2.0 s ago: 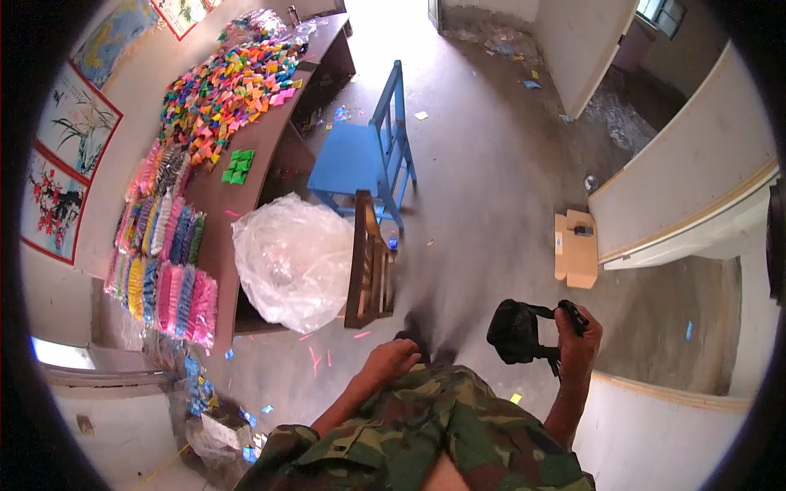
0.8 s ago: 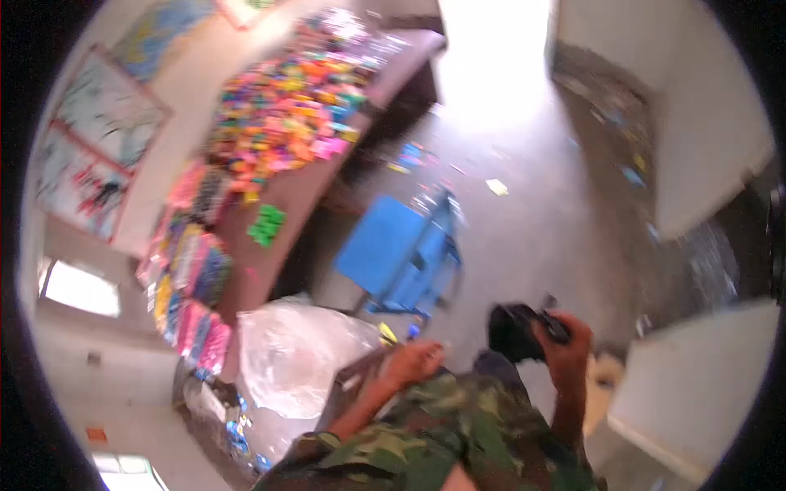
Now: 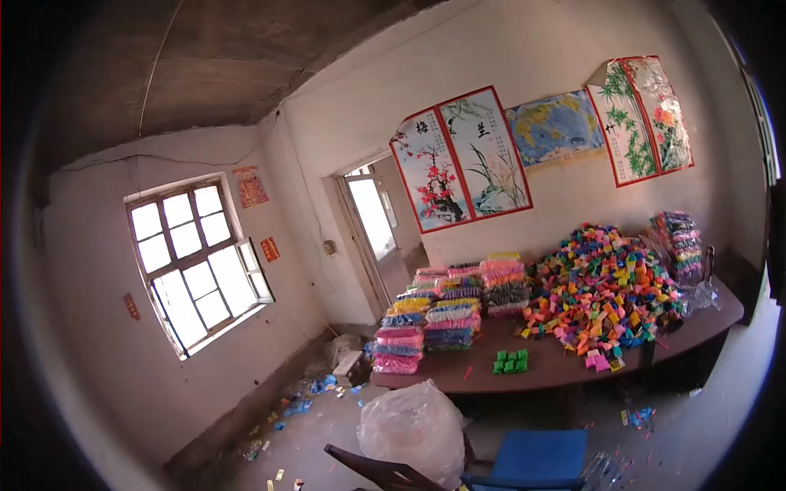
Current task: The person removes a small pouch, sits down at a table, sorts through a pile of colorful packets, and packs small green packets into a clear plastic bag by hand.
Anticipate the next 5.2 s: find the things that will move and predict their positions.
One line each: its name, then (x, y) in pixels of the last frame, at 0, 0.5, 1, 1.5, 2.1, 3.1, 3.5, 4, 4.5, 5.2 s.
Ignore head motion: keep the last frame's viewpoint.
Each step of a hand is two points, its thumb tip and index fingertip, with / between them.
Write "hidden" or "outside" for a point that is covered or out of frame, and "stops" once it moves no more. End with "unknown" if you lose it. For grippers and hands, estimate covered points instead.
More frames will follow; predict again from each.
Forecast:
black pouch with buckle strap: outside outside hidden (707, 427) (709, 350) (706, 401) (683, 438) (641, 459) (591, 484) (564, 485)

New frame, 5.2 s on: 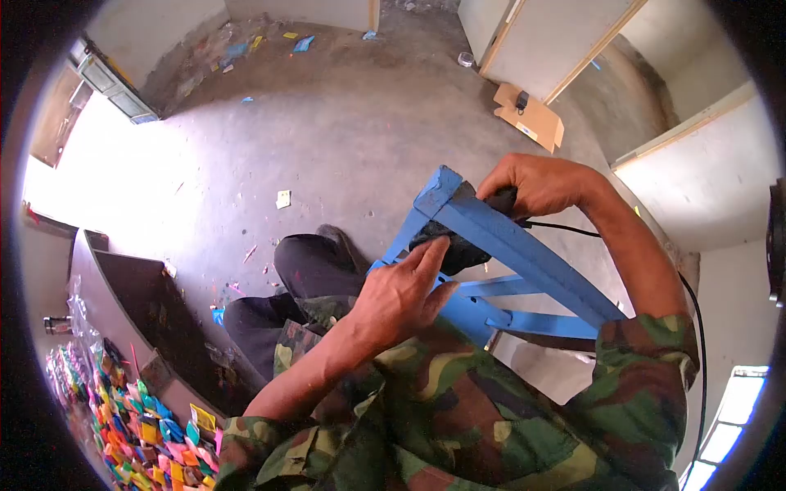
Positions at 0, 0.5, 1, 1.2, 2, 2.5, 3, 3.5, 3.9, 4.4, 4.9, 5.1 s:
black pouch with buckle strap: (452, 248) (471, 250) (449, 258) (451, 272) (439, 280) (437, 276) (434, 273) (442, 267) (457, 276) (446, 265) (436, 270) (424, 275)
left hand: (449, 282)/(445, 240) (467, 257)/(452, 247) (434, 283)/(423, 257) (435, 274)/(429, 249) (436, 288)/(435, 313) (434, 285)/(439, 315) (434, 274)/(437, 308) (446, 274)/(446, 305) (457, 271)/(456, 296) (454, 284)/(446, 266) (441, 288)/(437, 260) (417, 294)/(414, 262)
right hand: (500, 231)/(480, 219) (492, 228)/(479, 224) (499, 199)/(500, 177) (489, 218)/(493, 193) (467, 263)/(494, 243) (466, 256)/(492, 245) (463, 246)/(426, 208) (473, 252)/(424, 208) (504, 265)/(475, 207) (533, 349)/(533, 352) (672, 297)/(651, 310) (663, 245)/(643, 242)

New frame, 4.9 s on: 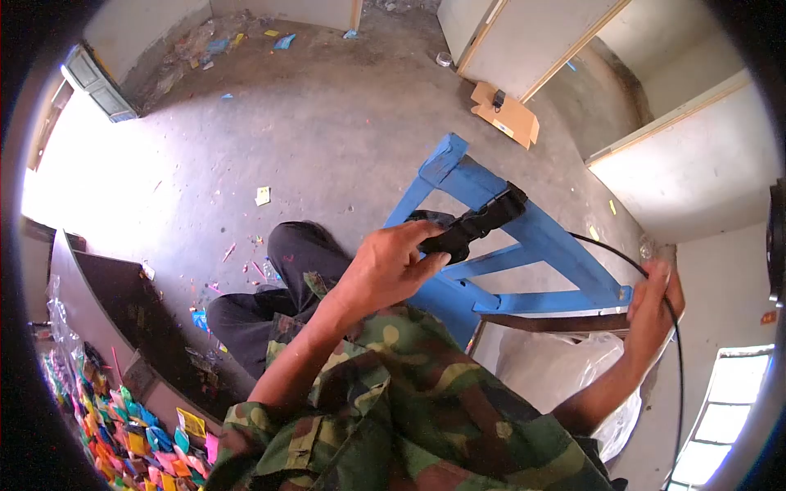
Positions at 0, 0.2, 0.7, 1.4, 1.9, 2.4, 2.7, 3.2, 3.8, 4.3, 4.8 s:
black pouch with buckle strap: (442, 237) (431, 241) (395, 292) (395, 292) hidden hidden hidden hidden hidden hidden hidden
yellow printed sachet: (190, 423) (190, 423) (190, 423) (190, 423) (190, 423) (190, 423) (190, 423) (190, 423) (190, 423) (186, 422) (172, 415)
left hand: (441, 261)/(436, 234) (419, 268)/(414, 237) (334, 284)/(327, 269) (243, 343)/(238, 334) (224, 389)/(224, 384) (261, 450)/(260, 453) (280, 462)/(279, 469) (315, 480)/(314, 485) (305, 479)/(308, 483) stops
right hand: (660, 258)/(641, 273) (650, 201)/(630, 203) (592, 268)/(608, 242) (182, 420)/(174, 411) (152, 456)/(150, 456) unknown

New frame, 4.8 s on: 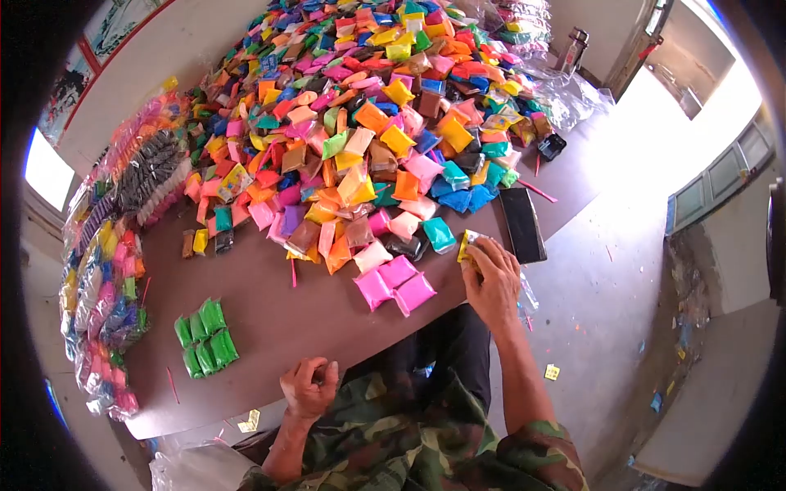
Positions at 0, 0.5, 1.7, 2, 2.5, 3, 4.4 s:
left hand: (333, 363)/(324, 364) (334, 362)/(324, 362) (215, 371)/(205, 368) (219, 372)/(208, 368) (260, 328)/(248, 318) (259, 216)/(251, 207) (302, 139)/(308, 120)
right hand: (466, 265)/(472, 248) (468, 267)/(476, 246) (483, 251)/(483, 240) (473, 254)/(472, 246) stops

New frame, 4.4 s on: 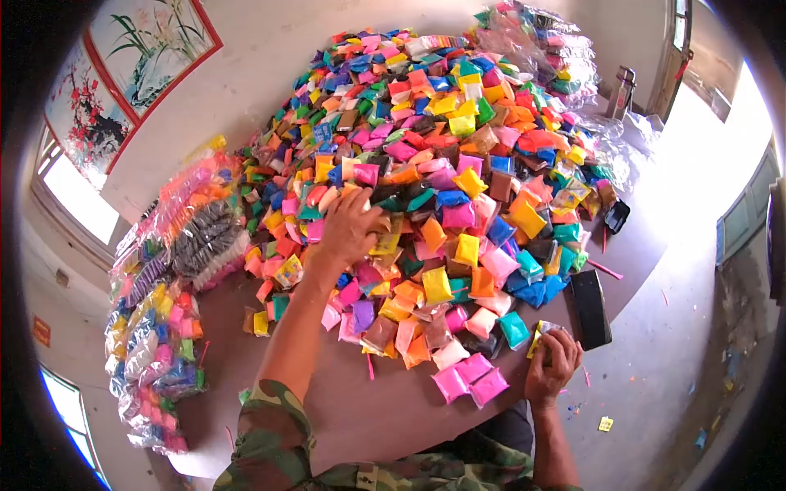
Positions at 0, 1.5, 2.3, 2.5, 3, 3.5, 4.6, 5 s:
teal clay packet: hidden (390, 324) (401, 306) (401, 306) (401, 306) (380, 311) (455, 288) (523, 324)
teal clay packet: hidden hidden (386, 201) (379, 219) (386, 295) (362, 306) (448, 277) (514, 308)
left hand: (372, 230)/(376, 210) (380, 333)/(375, 317) (385, 207)/(380, 203) (373, 219)/(375, 219) (383, 299)/(382, 281) (386, 325)/(371, 305) (455, 295)/(452, 270) (531, 326)/(517, 299)

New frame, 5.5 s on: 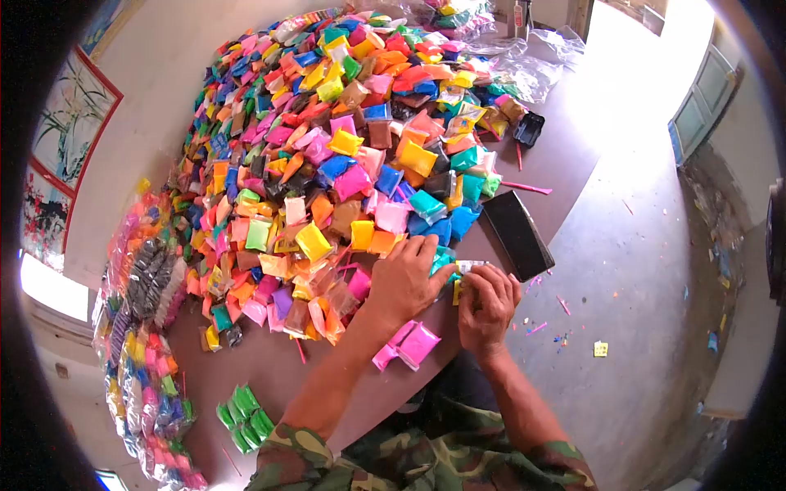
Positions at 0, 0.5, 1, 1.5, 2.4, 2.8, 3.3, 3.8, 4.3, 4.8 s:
teal clay packet: (441, 255) (417, 257) stops
left hand: (455, 270)/(433, 238) (438, 221)/(428, 202) (335, 220)/(329, 208) (261, 176)/(255, 163) (284, 195)/(277, 179) (240, 185)/(233, 166) (306, 196)/(301, 198) (253, 181)/(246, 163) (260, 190)/(252, 180) (298, 178)/(284, 155)

